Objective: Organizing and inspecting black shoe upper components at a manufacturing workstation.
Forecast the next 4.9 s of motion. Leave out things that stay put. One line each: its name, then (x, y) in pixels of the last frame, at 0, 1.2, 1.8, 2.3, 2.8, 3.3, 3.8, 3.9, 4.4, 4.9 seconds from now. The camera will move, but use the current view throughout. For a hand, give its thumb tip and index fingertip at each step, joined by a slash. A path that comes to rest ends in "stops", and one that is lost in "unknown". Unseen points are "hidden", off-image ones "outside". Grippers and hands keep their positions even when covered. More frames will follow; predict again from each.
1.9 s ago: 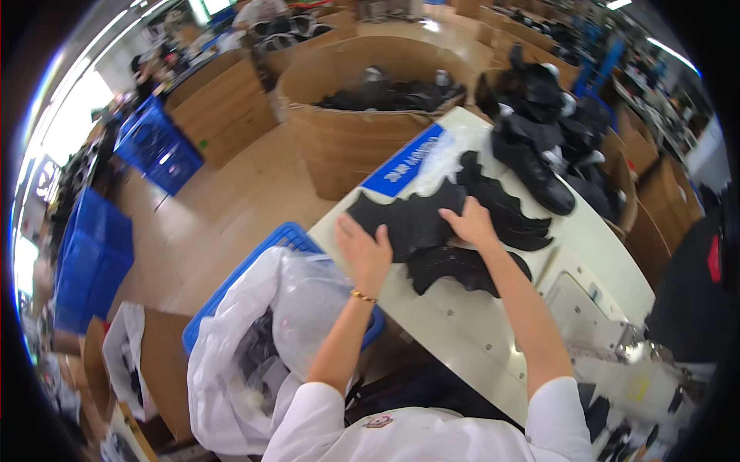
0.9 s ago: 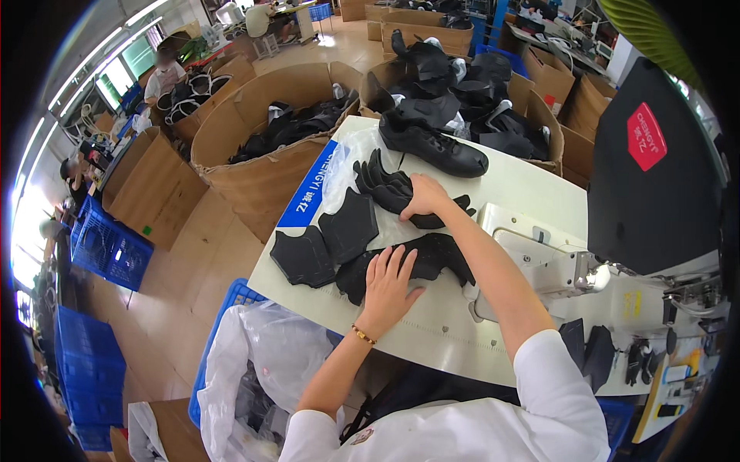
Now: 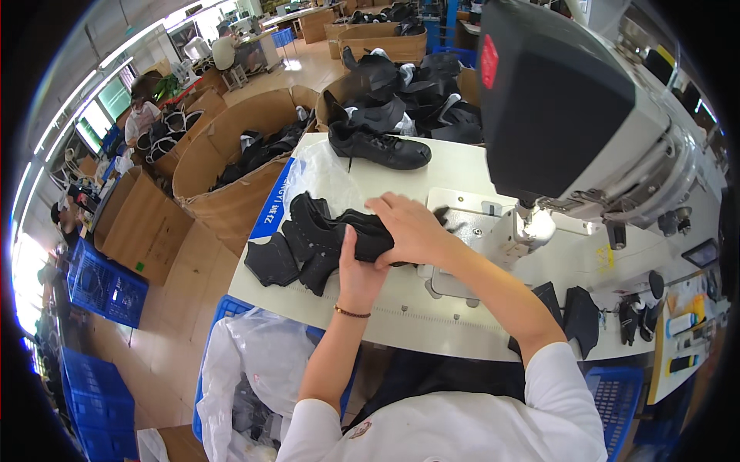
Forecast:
stack of curved black shoe upper strips: (356, 232) (448, 302) (420, 308) (410, 306) (421, 306) (427, 310) (427, 309) (423, 308) (430, 301) (428, 302)
left hand: (348, 226)/(378, 214) (376, 289)/(410, 268) (404, 308)/(405, 278) (438, 317)/(400, 278) (356, 333)/(390, 274) (365, 319)/(390, 276) (354, 302)/(374, 283) (350, 301)/(370, 283) (401, 322)/(391, 274) (417, 333)/(391, 274)
right hand: (385, 265)/(377, 215) (508, 281)/(473, 278) (463, 285)/(453, 272) (462, 284)/(451, 279) (467, 285)/(459, 281) (471, 290)/(461, 285) (492, 293)/(465, 281) (486, 302)/(464, 282) (473, 298)/(475, 276) (486, 293)/(476, 275)

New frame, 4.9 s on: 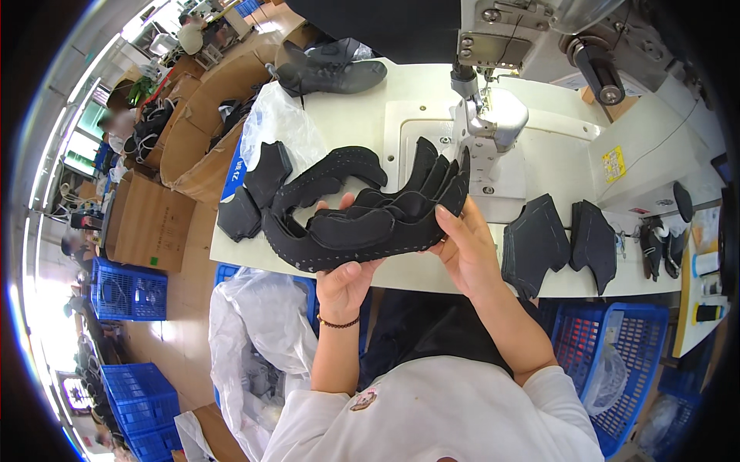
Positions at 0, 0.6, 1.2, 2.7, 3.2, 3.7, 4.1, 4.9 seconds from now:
stack of curved black shoe upper strips: (368, 226) (363, 216) (364, 220) (364, 231) (370, 228) (376, 231) (376, 242) (366, 243)
left hand: (361, 266)/(326, 200) (338, 252)/(323, 204) (339, 249)/(339, 203) (318, 253)/(323, 210) (321, 251)/(329, 208) (339, 257)/(339, 213) (375, 284)/(336, 204) (374, 268)/(344, 208)
right hand: (446, 208)/(435, 188) (452, 219)/(459, 184) (433, 223)/(441, 217) (449, 218)/(452, 217) (454, 217)/(457, 217) (458, 216)/(464, 217) (441, 234)/(458, 215) (442, 234)/(457, 219)

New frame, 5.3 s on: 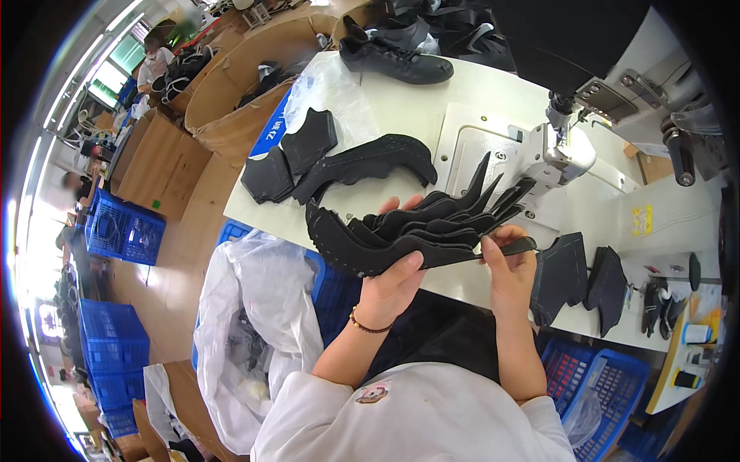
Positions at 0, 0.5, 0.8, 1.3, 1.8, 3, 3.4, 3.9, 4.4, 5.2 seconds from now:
stack of curved black shoe upper strips: (413, 234) (404, 236) (401, 230) (392, 237) (402, 228) (393, 216) (398, 225) (394, 217) (400, 228) (403, 223)
left hand: (421, 259)/(399, 196) (417, 248)/(398, 199) (413, 234)/(400, 202) (437, 251)/(422, 217) (451, 289)/(430, 204) (410, 223)/(409, 193) (390, 211)/(383, 191) (410, 219)/(391, 193) (390, 216)/(385, 193) (386, 214)/(384, 189)
right hand: (486, 243)/(499, 232) (485, 239)/(497, 229) (480, 245)/(503, 217) (435, 278)/(466, 211) (430, 289)/(450, 222) (435, 279)/(455, 208) (463, 254)/(479, 196) (456, 262)/(467, 213) (456, 283)/(456, 231) (441, 273)/(469, 228)

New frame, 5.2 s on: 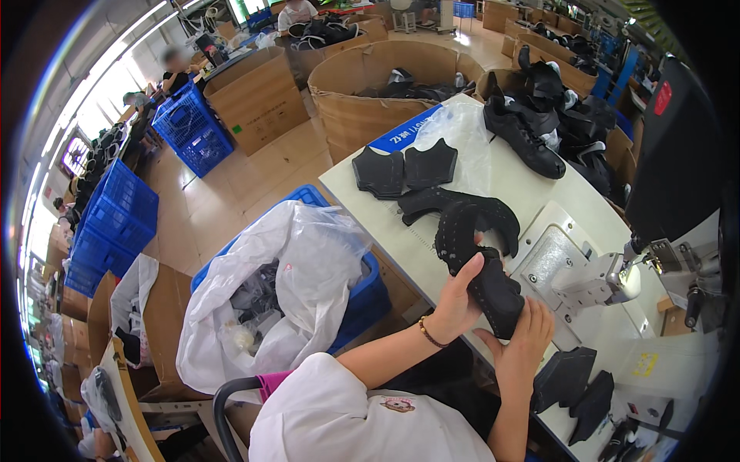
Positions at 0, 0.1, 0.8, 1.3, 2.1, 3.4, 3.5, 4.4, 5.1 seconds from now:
stack of curved black shoe upper strips: (483, 274) (487, 275) (482, 275) (485, 279) (479, 280) (486, 282) (489, 283) (501, 288) (488, 284)
left hand: (482, 259)/(482, 239) (478, 264)/(488, 234) (469, 306)/(506, 239) (475, 257)/(498, 233) (472, 254)/(483, 233) (465, 255)/(479, 238) (469, 261)/(484, 243) (476, 302)/(480, 264) (454, 277)/(463, 237)
right hand: (486, 327)/(526, 303) (490, 325)/(529, 306) (482, 346)/(510, 331) (478, 344)/(509, 322) (471, 347)/(512, 310) (514, 341)/(534, 304) (520, 340)/(539, 305) (515, 346)/(553, 316) (581, 409)/(611, 391)

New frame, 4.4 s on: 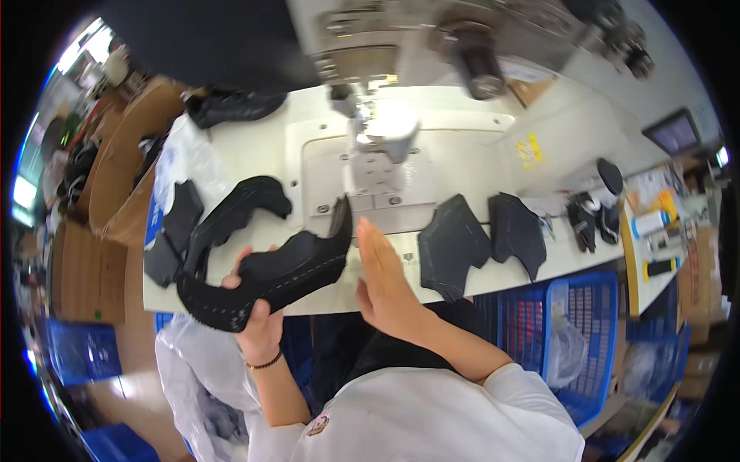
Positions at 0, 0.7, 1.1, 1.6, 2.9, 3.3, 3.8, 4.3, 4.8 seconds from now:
stack of curved black shoe upper strips: (277, 274) (281, 269) (273, 270) (277, 300) (277, 280) (283, 283) (258, 265) (227, 254) (237, 259)
left hand: (266, 310)/(240, 277) (241, 304)/(217, 267) (237, 305)/(212, 270) (260, 327)/(234, 302) (239, 300)/(242, 259) (243, 296)/(250, 269) (219, 280)/(223, 263) (195, 276)/(197, 260) (203, 279)/(206, 264)
right hand: (369, 280)/(364, 230) (506, 255)/(517, 215) (559, 250)/(561, 230) (354, 318)/(336, 299) (334, 261)/(345, 236) (335, 263)/(347, 227) (310, 217)/(316, 202) (279, 186)/(266, 195) (290, 196)/(277, 194)

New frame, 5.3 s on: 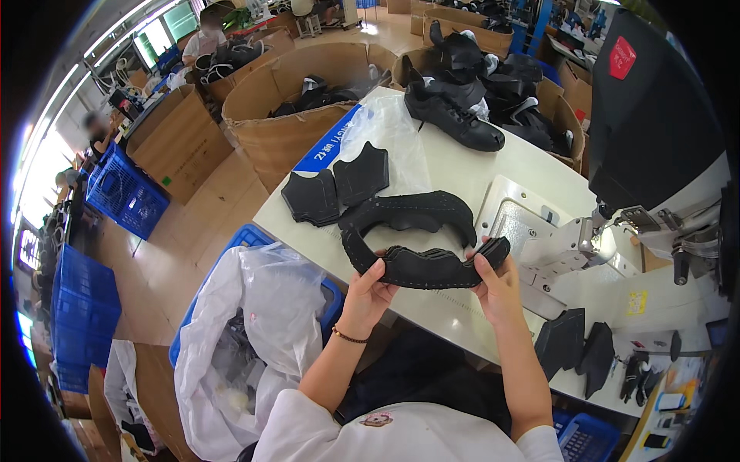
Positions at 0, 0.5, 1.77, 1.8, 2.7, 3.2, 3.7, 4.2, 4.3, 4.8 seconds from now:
stack of curved black shoe upper strips: (422, 268) (417, 268) (407, 270) (408, 270) (419, 283) (457, 307) (468, 310) (470, 312) (474, 316) (493, 349)
stack of flat black angular shoe panels: (560, 343) (560, 343) (560, 343) (560, 343) (560, 343) (560, 343) (543, 337) (544, 337) (556, 334) (578, 315)
left hand: (379, 262)/(385, 251) (374, 263)/(379, 251) (400, 276)/(396, 251) (400, 276)/(395, 251) (393, 287)/(399, 255) (428, 283)/(447, 266) (447, 284)/(462, 273) (455, 286)/(465, 279) (460, 291)/(471, 284) (489, 329)/(494, 316)
right hand: (481, 257)/(486, 239) (476, 256)/(480, 240) (469, 265)/(470, 248) (468, 266)/(470, 249) (474, 285)/(482, 262) (557, 341)/(586, 310) (546, 352)/(572, 330) (560, 334)/(564, 326) (572, 331)/(575, 321) (602, 316)/(599, 306)

